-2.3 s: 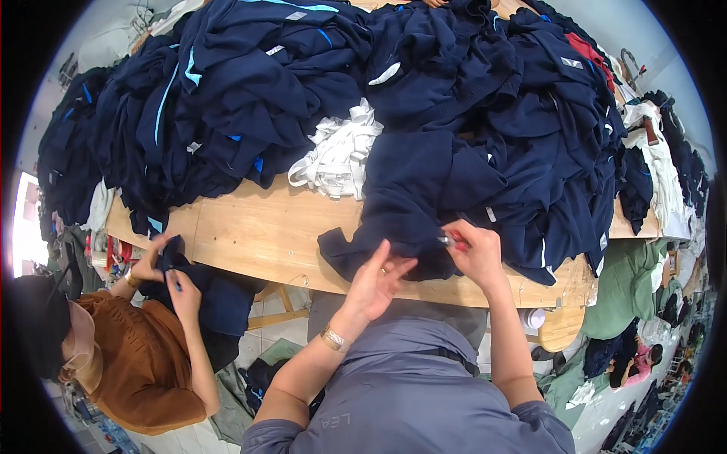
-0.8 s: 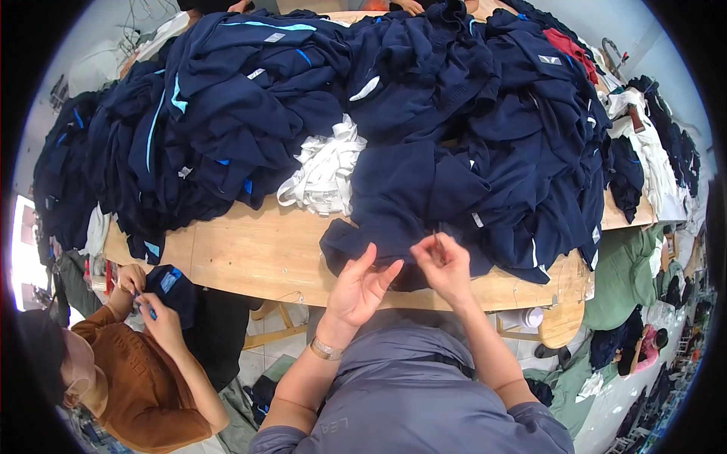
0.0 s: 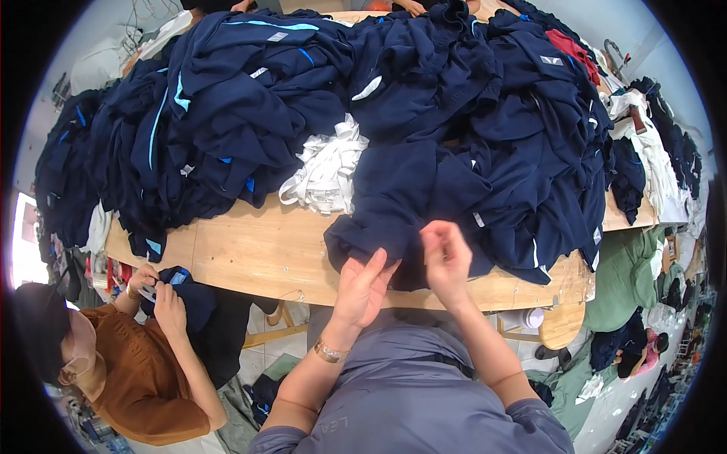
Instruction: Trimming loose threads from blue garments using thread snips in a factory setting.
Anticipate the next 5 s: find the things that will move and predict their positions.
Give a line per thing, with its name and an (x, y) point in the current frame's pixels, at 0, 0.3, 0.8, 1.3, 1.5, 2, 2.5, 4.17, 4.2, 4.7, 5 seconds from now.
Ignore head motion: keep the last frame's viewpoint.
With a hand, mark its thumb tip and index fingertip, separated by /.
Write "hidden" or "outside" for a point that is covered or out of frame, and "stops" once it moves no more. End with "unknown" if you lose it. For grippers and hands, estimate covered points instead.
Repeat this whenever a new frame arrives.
red-handled thread snips: (438, 238) (431, 253) (417, 257) (423, 252) (445, 244) (458, 225) (412, 234) (406, 240) stops
left hand: (378, 249)/(387, 234) (374, 249)/(385, 237) (376, 252)/(387, 240) (381, 259)/(397, 258) (383, 270)/(378, 266) (382, 251)/(366, 247) (387, 263)/(371, 248) (385, 248)/(374, 218) stops
right hand: (425, 238)/(421, 236) (417, 257)/(431, 255) (405, 263)/(427, 261) (411, 254)/(415, 235) (431, 245)/(436, 231) (445, 229)/(448, 215) (393, 238)/(388, 225) (402, 251)/(425, 244) stops

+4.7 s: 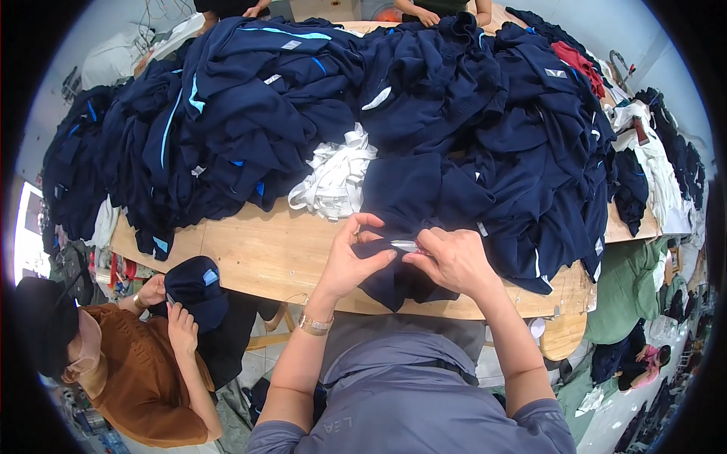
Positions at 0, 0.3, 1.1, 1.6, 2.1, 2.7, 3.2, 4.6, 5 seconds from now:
navy blue shorts: (415, 218) (415, 218) (414, 229) (427, 222) (423, 225) (438, 230) (427, 231) (412, 236) (416, 227)
red-handled thread snips: (413, 246) (413, 246) (471, 208) (506, 204) (491, 197) (539, 182) (420, 226) (477, 206) (451, 158)
left hand: (392, 255)/(382, 225) (394, 256)/(384, 225) (381, 248)/(370, 222) (415, 264)/(407, 235) (397, 246)/(380, 241) (408, 275)/(402, 268) (400, 254)/(387, 242) (352, 180)/(378, 187) (390, 205)/(391, 189)
right hand: (406, 259)/(431, 250) (406, 259)/(431, 250) (449, 215)/(458, 214) (451, 213)/(481, 207) (469, 215)/(484, 203) (498, 184)/(520, 181) (404, 237)/(424, 226) (442, 205)/(461, 217) (422, 161)/(436, 166)

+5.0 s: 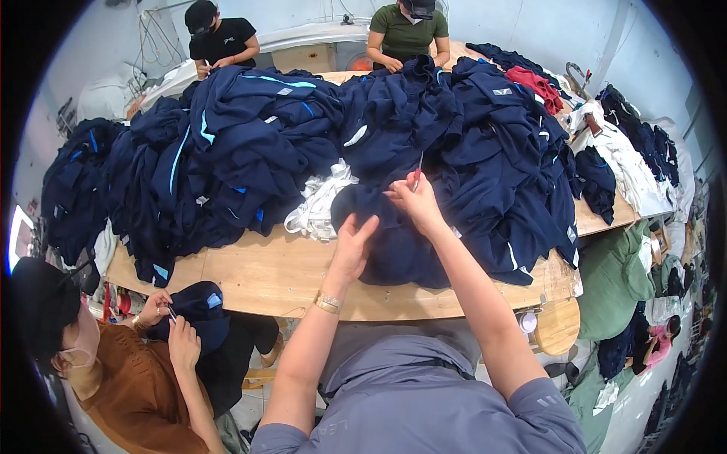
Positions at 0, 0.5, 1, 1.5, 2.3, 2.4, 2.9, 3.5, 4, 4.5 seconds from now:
navy blue shorts: (395, 236) (396, 232) (399, 233) (378, 243) (385, 198) (381, 198) (350, 115) (359, 257) (370, 264) (369, 258)
red-handled thread snips: (417, 175) (454, 211) (445, 187) (403, 239) (468, 114) (482, 98) (515, 49) (467, 153) (471, 187) (402, 236)
left hand: (371, 217)/(371, 207) (338, 194)/(353, 188) (363, 231)/(355, 208) (352, 213)/(347, 204) (303, 170)/(309, 189) (281, 166)/(284, 194) (213, 107)/(174, 110) (306, 129)/(287, 121) (372, 265)/(361, 262) (353, 249)/(357, 248)
right hand: (394, 181)/(405, 183) (424, 218)/(438, 216) (424, 200)/(438, 199) (399, 234)/(409, 226) (446, 127)/(463, 128) (456, 108)/(473, 109) (500, 42)/(514, 56) (451, 151)/(464, 161) (456, 184)/(468, 194) (378, 249)/(393, 243)

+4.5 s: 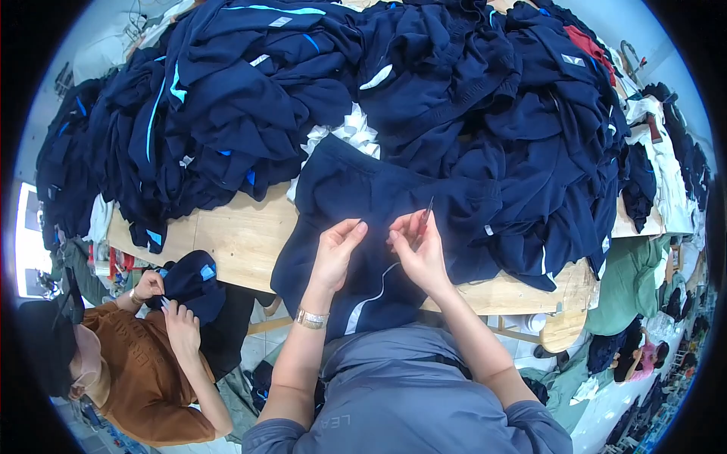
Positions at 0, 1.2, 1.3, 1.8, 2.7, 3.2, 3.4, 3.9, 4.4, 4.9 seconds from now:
navy blue shorts: (381, 241) (376, 238) (373, 238) (367, 237) (353, 245) (369, 241) (370, 238) (362, 244) (358, 240) (373, 240)
red-handled thread snips: (425, 220) (405, 235) (413, 223) (404, 236) (375, 297) (475, 209) (460, 245) (417, 265) (380, 254) (490, 225)
left hand: (363, 227)/(368, 224) (362, 220)/(367, 219) (353, 211)/(357, 204) (359, 232)/(354, 236) (305, 302)/(298, 329) (328, 254)/(324, 256) (366, 271)/(354, 257) (316, 224)/(314, 219) (338, 276)/(321, 278) (373, 227)/(377, 219)
right hand: (393, 232)/(412, 228) (390, 242)/(412, 242) (401, 231)/(419, 236) (378, 245)/(397, 241) (372, 308)/(378, 290) (453, 212)/(468, 217) (436, 242)/(453, 243) (399, 271)/(413, 261) (363, 261)/(380, 251) (456, 234)/(472, 236)

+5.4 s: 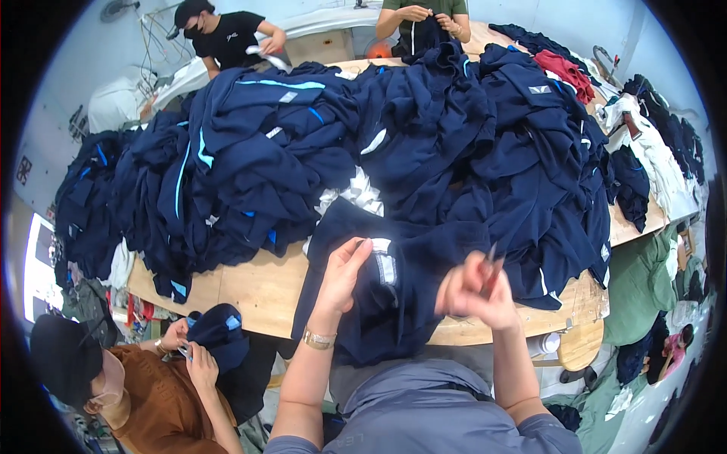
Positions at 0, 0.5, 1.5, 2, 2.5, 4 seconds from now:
red-handled thread snips: (491, 270) (441, 242) (409, 263) (409, 263) (419, 270) (414, 267)
left hand: (370, 243)/(379, 247) (378, 242)/(385, 237) (377, 245)/(385, 228) (376, 246)/(383, 228) (380, 245)/(383, 224) (390, 255)/(393, 250)
right hand: (459, 300)/(480, 286) (412, 252)/(433, 253) (400, 272)/(423, 271) (401, 272)/(424, 271) (394, 276)/(400, 275) (405, 277)/(430, 273)

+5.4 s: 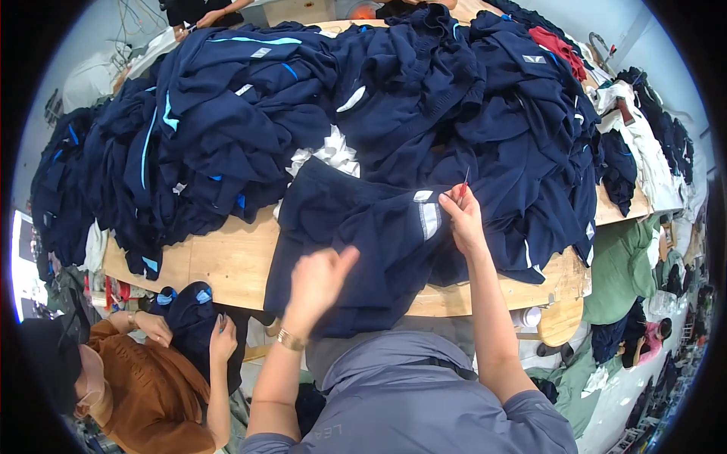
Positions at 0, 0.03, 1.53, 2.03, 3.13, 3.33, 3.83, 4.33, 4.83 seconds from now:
navy blue shorts: (363, 247) (365, 244) (367, 241) (353, 246) (334, 248) (339, 245) (345, 243) stops
red-handled thread snips: (463, 188) (465, 188) (464, 185) (479, 185) (383, 296) (384, 258) stops
left hand: (347, 246)/(330, 261) (362, 261)/(340, 278) (352, 249)/(321, 233) (347, 247)/(344, 262) (315, 255)/(328, 247) (315, 252)/(333, 245) (321, 253)/(340, 245) (322, 252)/(342, 245) (311, 254)/(338, 248)
right hand: (439, 196)/(452, 197) (440, 196)/(453, 197) (452, 212)/(457, 204) (467, 208)/(472, 199) (368, 300)/(378, 288) (373, 275)/(394, 267) (374, 280)/(395, 265) stops

